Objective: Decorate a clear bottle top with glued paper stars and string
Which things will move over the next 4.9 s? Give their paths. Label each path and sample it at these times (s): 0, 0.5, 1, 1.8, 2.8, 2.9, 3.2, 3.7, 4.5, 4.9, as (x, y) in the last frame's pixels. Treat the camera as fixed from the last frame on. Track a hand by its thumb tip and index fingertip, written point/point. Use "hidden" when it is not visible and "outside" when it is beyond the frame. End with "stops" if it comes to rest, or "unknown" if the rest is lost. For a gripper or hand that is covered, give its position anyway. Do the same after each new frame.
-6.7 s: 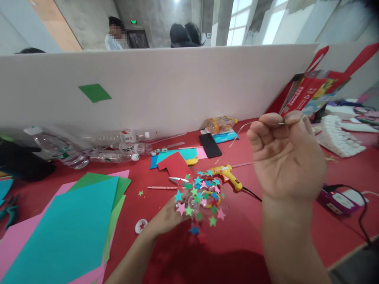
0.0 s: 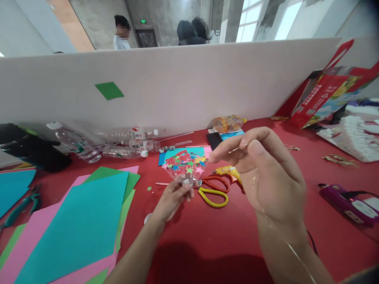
clear bottle top with paper stars: (185, 171) (186, 173) (162, 160) (157, 184) (155, 190) (155, 189) (158, 187) (171, 180) (171, 183) (171, 185)
left hand: (192, 185)/(194, 182) (187, 192)/(192, 190) (169, 172)/(175, 168) (168, 191)/(175, 191) (168, 193)/(175, 188) (168, 193)/(176, 186) (171, 191)/(177, 190) (181, 188)/(185, 184) (183, 189)/(185, 189) (182, 189)/(187, 189)
right hand: (247, 141)/(243, 152) (223, 148)/(219, 150) (194, 176)/(197, 181) (177, 203)/(176, 199) (175, 208)/(180, 207) (179, 202)/(181, 202) (183, 195)/(186, 196) (191, 190)/(193, 193) (192, 197)/(191, 198) (192, 200)/(191, 199)

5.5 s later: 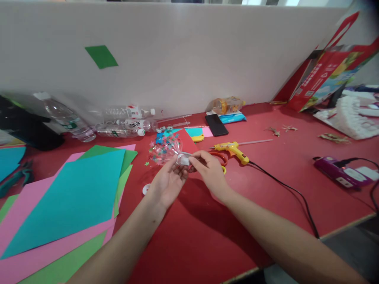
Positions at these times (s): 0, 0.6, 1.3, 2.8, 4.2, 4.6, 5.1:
clear bottle top with paper stars: (168, 150) (168, 148) (168, 148) (167, 148) (163, 147) (146, 153) (139, 153)
left hand: (176, 157)/(182, 157) (177, 158)/(182, 155) (179, 158)/(183, 156) (179, 158)/(183, 156) (179, 163)/(178, 159) (163, 168)/(159, 163) (154, 172)/(152, 162)
right hand: (191, 158)/(190, 162) (189, 164)/(188, 165) (193, 166)/(188, 160) (189, 165)/(188, 166) (188, 171)/(185, 165) (212, 152)/(212, 151) (229, 151)/(231, 149)

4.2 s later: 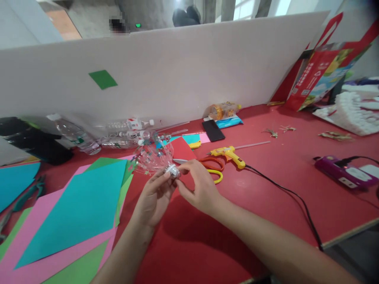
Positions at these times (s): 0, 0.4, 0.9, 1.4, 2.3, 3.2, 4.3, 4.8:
clear bottle top with paper stars: (156, 159) (141, 165) (134, 165) (130, 163) (135, 166) (160, 181) (140, 164) (148, 170)
yellow hot glue gun: (228, 155) (228, 155) (225, 153) (208, 158) (212, 160) (212, 160) (200, 149) (190, 169)
small red paper piece: (182, 149) (182, 149) (182, 149) (182, 149) (187, 133) (189, 141) stops
left hand: (171, 173)/(171, 169) (157, 178)/(154, 173) (147, 183)/(147, 172) (147, 177)/(143, 172) (149, 177)/(147, 171) (170, 198)/(168, 185) (152, 180)/(155, 175) (165, 184)/(163, 175)
right hand: (181, 179)/(178, 174) (208, 158)/(208, 157) (226, 156)/(228, 153) (213, 160)/(214, 156) (196, 141)/(199, 136) (167, 144)/(162, 138) (191, 168)/(192, 167) (174, 184)/(180, 171)

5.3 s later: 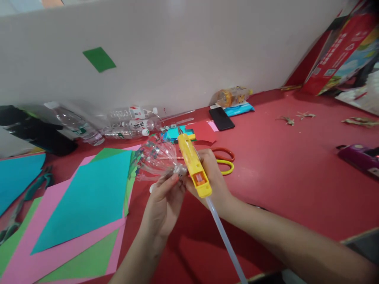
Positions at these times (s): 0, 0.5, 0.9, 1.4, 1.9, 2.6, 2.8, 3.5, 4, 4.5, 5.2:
clear bottle top with paper stars: (160, 159) (158, 158) (158, 159) (134, 152) (141, 154) (143, 154) (142, 154) (143, 155) (144, 155) (145, 154) (157, 158)
yellow hot glue gun: (194, 165) (191, 171) (192, 171) (217, 160) (206, 172) (202, 187) (201, 192) (199, 197) (198, 197) (198, 189) (198, 155)
left hand: (178, 173)/(177, 168) (179, 172)/(178, 167) (178, 172)/(177, 168) (151, 168)/(155, 161) (153, 170)/(155, 164) (154, 173)/(155, 164) (155, 172)/(158, 162) (158, 171)/(159, 163) (158, 171)/(159, 163) (161, 170)/(161, 163) (169, 170)/(169, 167)
right hand: (185, 176)/(191, 169) (185, 178)/(189, 173) (185, 177)/(189, 174) (205, 176)/(201, 181) (195, 183)/(198, 186) (192, 191)/(205, 193) (191, 198)/(204, 195) (191, 197)/(206, 199) (192, 195)/(207, 200) (194, 192)/(203, 192) (198, 169)/(202, 163)

